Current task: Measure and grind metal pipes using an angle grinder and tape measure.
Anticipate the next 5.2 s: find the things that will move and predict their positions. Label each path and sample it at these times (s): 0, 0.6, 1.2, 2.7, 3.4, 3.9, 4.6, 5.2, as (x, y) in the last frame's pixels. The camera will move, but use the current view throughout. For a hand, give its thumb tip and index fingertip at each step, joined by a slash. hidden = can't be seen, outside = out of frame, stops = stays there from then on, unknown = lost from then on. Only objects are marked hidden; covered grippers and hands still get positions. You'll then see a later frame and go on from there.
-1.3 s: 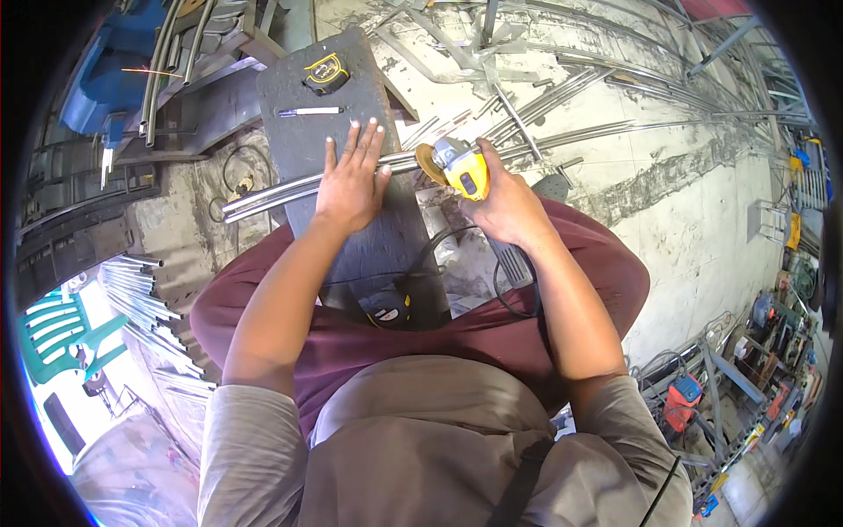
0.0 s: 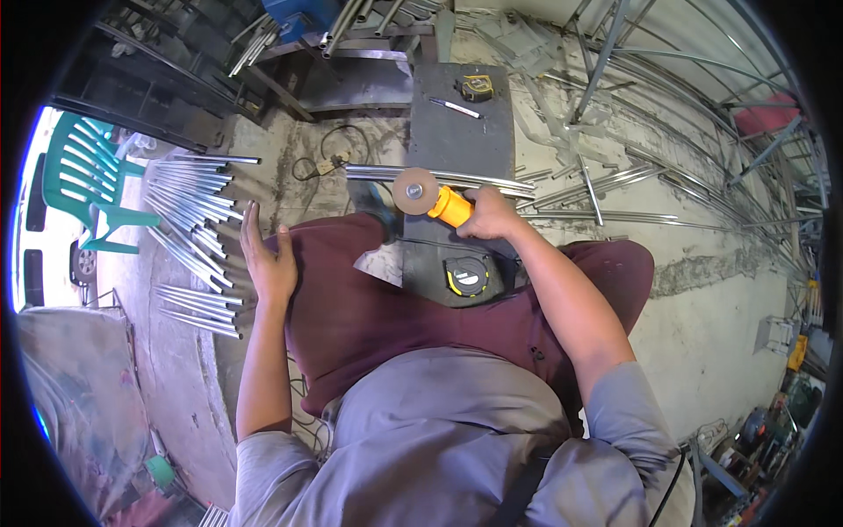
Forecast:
black and yellow tape measure: (466, 277) (456, 272) (498, 154) (573, 170) (563, 175) (582, 157) (582, 156) (479, 151)
medium-length steel pipe: (445, 175) (445, 175) (445, 175) (461, 160) (476, 164) (460, 157) (454, 74) outside
left hand: (282, 226)/(253, 203) (410, 254)/(410, 230) (413, 124)/(400, 125) (357, 164)/(354, 152) (351, 164)/(351, 155) (332, 113)/(325, 109) (384, 107)/(390, 96) (373, 12)/(368, 10)
right hand: (457, 234)/(464, 206) (470, 299)/(457, 242) (483, 174)/(487, 114) (568, 172)/(570, 175) (565, 176)/(568, 181) (570, 150)/(596, 134) (602, 126)/(595, 138) (481, 171)/(475, 135)

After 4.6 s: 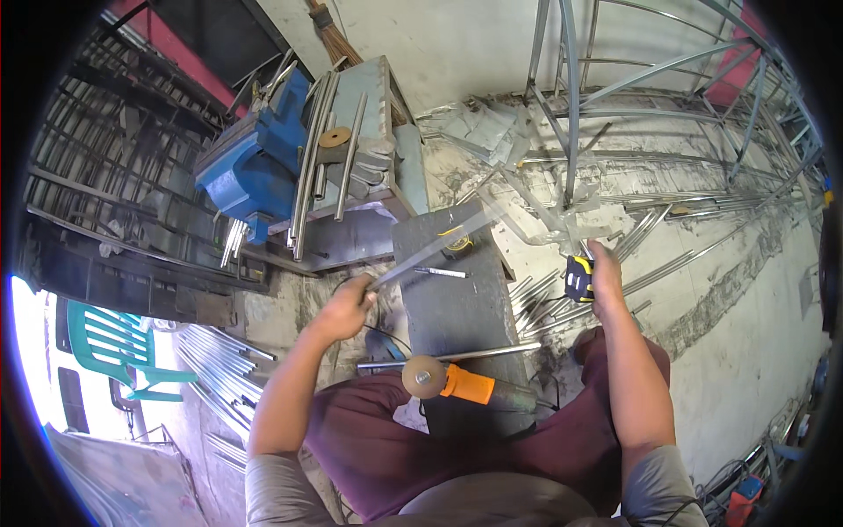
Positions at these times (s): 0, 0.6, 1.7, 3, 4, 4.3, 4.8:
black and yellow tape measure: (580, 278) (474, 319) (483, 319) (483, 319) (483, 319) hidden hidden
medium-length steel pipe: (424, 254) (329, 137) hidden hidden hidden hidden hidden
long steel pipe: (641, 279) (641, 279) (641, 279) (662, 266) (744, 260) (756, 234) (688, 215)
left hand: (371, 297)/(373, 280) (329, 178)/(325, 174) (562, 324)/(558, 323) (578, 315)/(581, 300) (630, 309)/(615, 300) (626, 321)/(632, 277) (642, 371)/(678, 338)
right hand: (593, 240)/(589, 246) (481, 336)/(466, 302) (623, 367)/(620, 368) (631, 365)/(632, 366) (706, 268)/(714, 276) (694, 252)/(674, 260) (642, 281)/(635, 279)

